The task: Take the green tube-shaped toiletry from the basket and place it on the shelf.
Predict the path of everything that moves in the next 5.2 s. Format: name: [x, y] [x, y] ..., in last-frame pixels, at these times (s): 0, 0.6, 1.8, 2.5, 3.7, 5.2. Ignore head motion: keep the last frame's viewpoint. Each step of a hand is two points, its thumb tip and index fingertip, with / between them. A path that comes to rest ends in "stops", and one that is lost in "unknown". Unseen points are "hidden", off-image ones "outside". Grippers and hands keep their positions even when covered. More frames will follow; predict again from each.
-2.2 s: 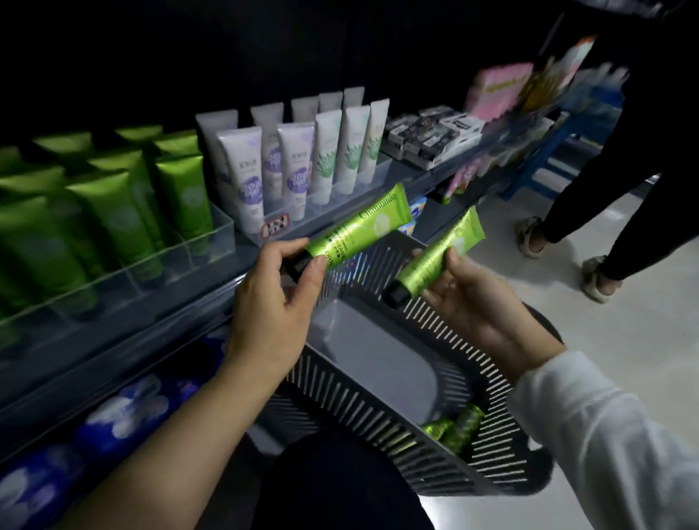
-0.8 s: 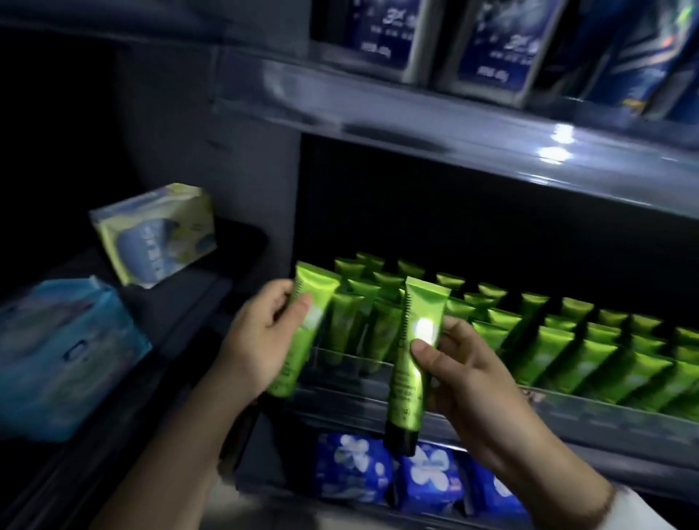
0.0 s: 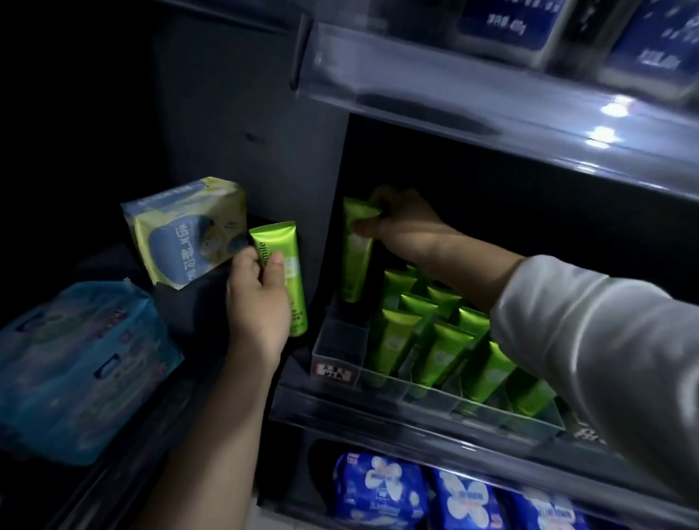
green tube with black cap: [286, 279] [317, 266] [349, 294] stops
green tube with black cap: [356, 251] [364, 285] [373, 273] stops
left hand: [274, 251]/[273, 255] [313, 243]/[319, 239] [344, 285]/[345, 272] [306, 259]/[295, 243] outside outside
right hand: [347, 225]/[356, 209] [374, 265]/[359, 256] [377, 248]/[372, 232] [407, 236]/[401, 217] outside outside

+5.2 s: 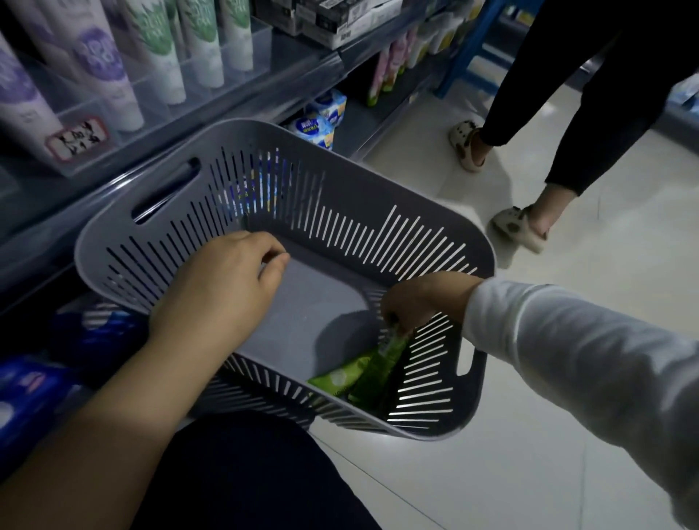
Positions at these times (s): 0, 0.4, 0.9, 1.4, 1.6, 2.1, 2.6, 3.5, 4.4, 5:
green tube with black cap: [382, 366] [322, 285] [239, 223] [236, 216] [234, 214] [91, 157] hidden hidden hidden hidden
green tube with black cap: [341, 378] [341, 378] [341, 378] [340, 383] [333, 343] [286, 201] hidden hidden hidden hidden
left hand: [282, 252]/[281, 254] [324, 289]/[303, 262] [237, 235]/[213, 234] [234, 229]/[209, 224] [231, 228]/[210, 218] [94, 203]/[68, 179] unknown
right hand: [392, 332]/[394, 324] [368, 273]/[356, 274] [324, 351]/[316, 336] [343, 384]/[322, 368] [319, 351]/[316, 329] [277, 150]/[269, 160] unknown

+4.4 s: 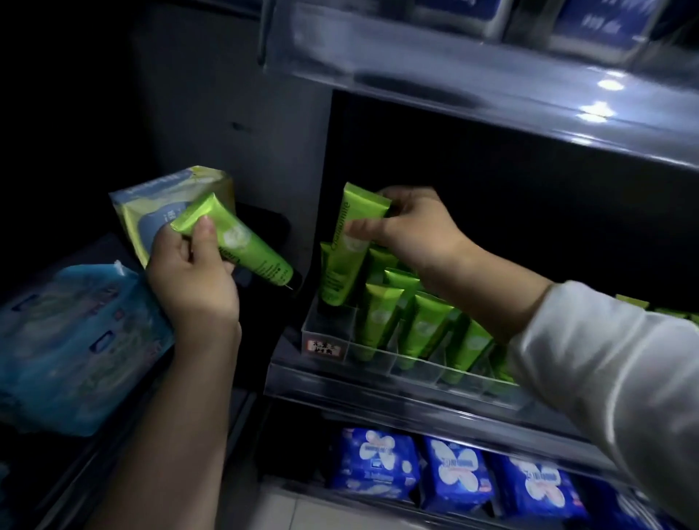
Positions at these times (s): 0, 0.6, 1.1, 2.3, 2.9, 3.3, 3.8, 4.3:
green tube with black cap: [238, 243] [286, 253] [320, 275] [324, 300] stops
green tube with black cap: [351, 247] [345, 291] [348, 293] [352, 298] stops
left hand: [195, 216]/[207, 232] [266, 219]/[275, 220] [310, 244]/[320, 240] [322, 315]/[311, 284] [319, 340]/[294, 308] [317, 344]/[303, 322] [311, 343]/[304, 325] [304, 343]/[302, 331]
right hand: [335, 221]/[357, 199] [347, 277]/[353, 266] [350, 256]/[342, 252] [480, 265]/[473, 222] [531, 394]/[548, 368] [511, 398]/[538, 376] [507, 400]/[534, 374] [506, 407]/[530, 377]

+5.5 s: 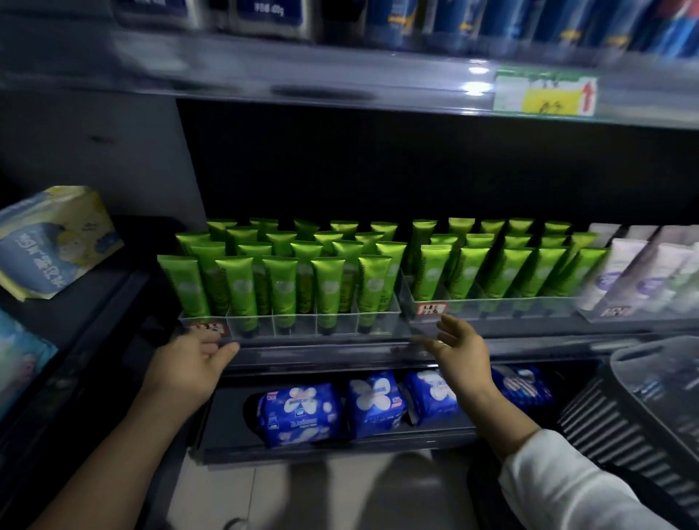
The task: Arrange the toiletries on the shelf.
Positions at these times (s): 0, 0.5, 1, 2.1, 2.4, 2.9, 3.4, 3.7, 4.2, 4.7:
clear tray of green tubes: [491, 306] [491, 306] [491, 306] [480, 310] [480, 313] [476, 315] [472, 316] [470, 316] [464, 315] [464, 315]
left hand: [236, 343]/[221, 334] [411, 356]/[411, 320] [473, 326]/[421, 293] [419, 337]/[400, 297] [419, 343]/[399, 301] [421, 343]/[399, 301] [415, 344]/[396, 301] [431, 342]/[398, 304] [490, 384]/[457, 332] [659, 333]/[634, 294]
right hand: [425, 340]/[440, 317] [531, 343]/[540, 325] [564, 312]/[586, 301] [568, 319]/[580, 297] [572, 323]/[583, 300] [572, 325]/[583, 301] [571, 324]/[584, 301] [572, 322]/[590, 302] [610, 331]/[623, 310] outside

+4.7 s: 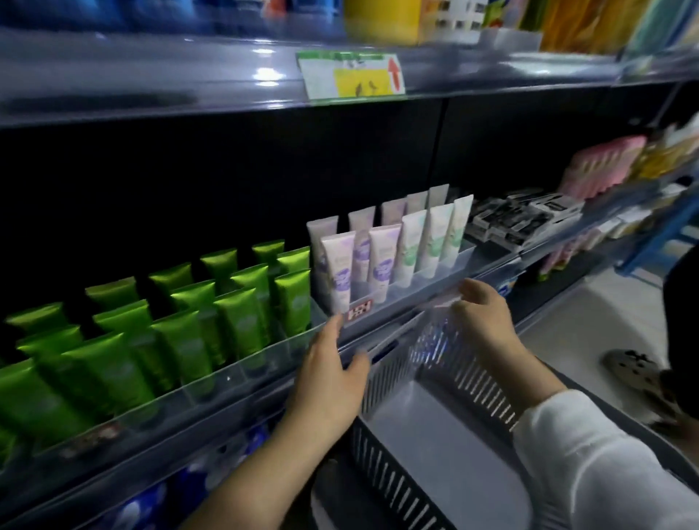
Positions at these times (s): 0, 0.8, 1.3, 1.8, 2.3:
left hand: [362, 347]/[340, 304] [369, 309]/[327, 288] [364, 316]/[340, 289] [371, 324]/[348, 290] [370, 327]/[348, 293]
right hand: [449, 306]/[453, 286] [466, 251]/[467, 250] [460, 244]/[460, 243] [467, 253]/[465, 247] [467, 251]/[465, 251]

